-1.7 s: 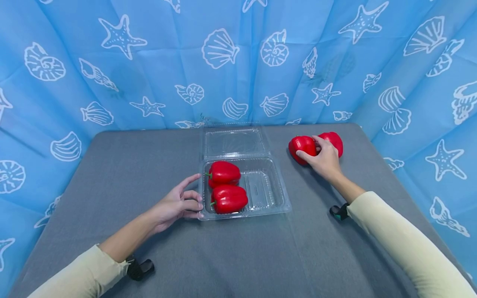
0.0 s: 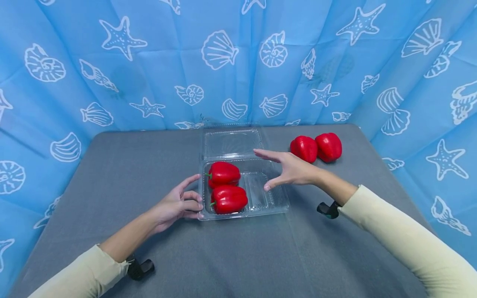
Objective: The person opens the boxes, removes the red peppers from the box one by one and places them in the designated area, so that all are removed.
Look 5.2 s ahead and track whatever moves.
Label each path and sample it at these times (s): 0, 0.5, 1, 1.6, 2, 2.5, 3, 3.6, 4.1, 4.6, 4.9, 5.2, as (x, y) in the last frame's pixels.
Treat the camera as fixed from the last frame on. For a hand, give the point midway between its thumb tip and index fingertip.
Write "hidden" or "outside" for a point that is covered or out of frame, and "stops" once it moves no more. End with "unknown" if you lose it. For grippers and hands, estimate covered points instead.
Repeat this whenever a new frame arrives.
red bell pepper: (229, 199) (229, 199) (229, 199) (229, 199) (228, 200) (228, 199) (229, 200) (229, 199) (228, 198) (226, 196) (232, 194) (247, 189)
right hand: (263, 168) (249, 183) (241, 194) (232, 196) (233, 197) (232, 198) (233, 198) (235, 198) (235, 195) (235, 191) (241, 189) (255, 186)

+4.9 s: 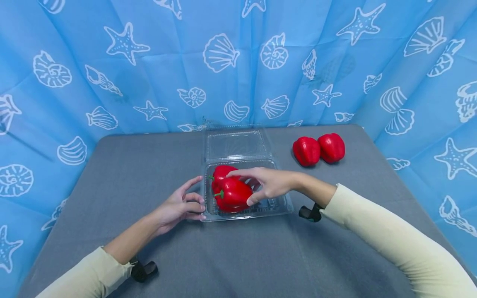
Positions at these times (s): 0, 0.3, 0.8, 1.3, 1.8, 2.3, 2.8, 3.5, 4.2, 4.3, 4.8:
red bell pepper: (234, 195) (248, 190) (282, 180) (302, 178) (324, 178) (344, 178) stops
right hand: (242, 190) (257, 186) (291, 178) (311, 177) (333, 178) (352, 176) (352, 175) (356, 170) (311, 154) (299, 155) (255, 167)

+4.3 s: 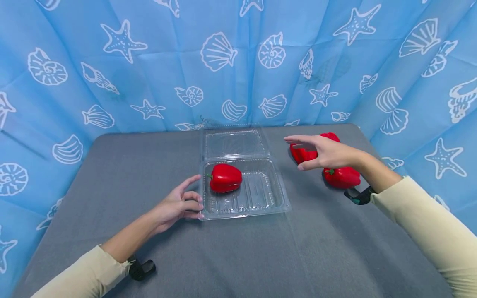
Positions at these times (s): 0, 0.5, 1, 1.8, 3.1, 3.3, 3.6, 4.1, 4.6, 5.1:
red bell pepper: (226, 178) (226, 178) (226, 178) (225, 182) (231, 188) (239, 192) (248, 194) (263, 187) (278, 177) (290, 171)
right hand: (297, 154) (253, 166) (240, 171) (232, 178) (237, 184) (244, 189) (253, 191) (270, 185) (286, 175) (299, 171)

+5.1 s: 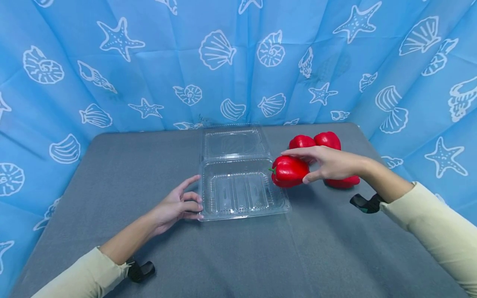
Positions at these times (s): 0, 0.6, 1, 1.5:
red bell pepper: (290, 171) (305, 166) (307, 171) (307, 172)
right hand: (299, 170) (314, 165) stops

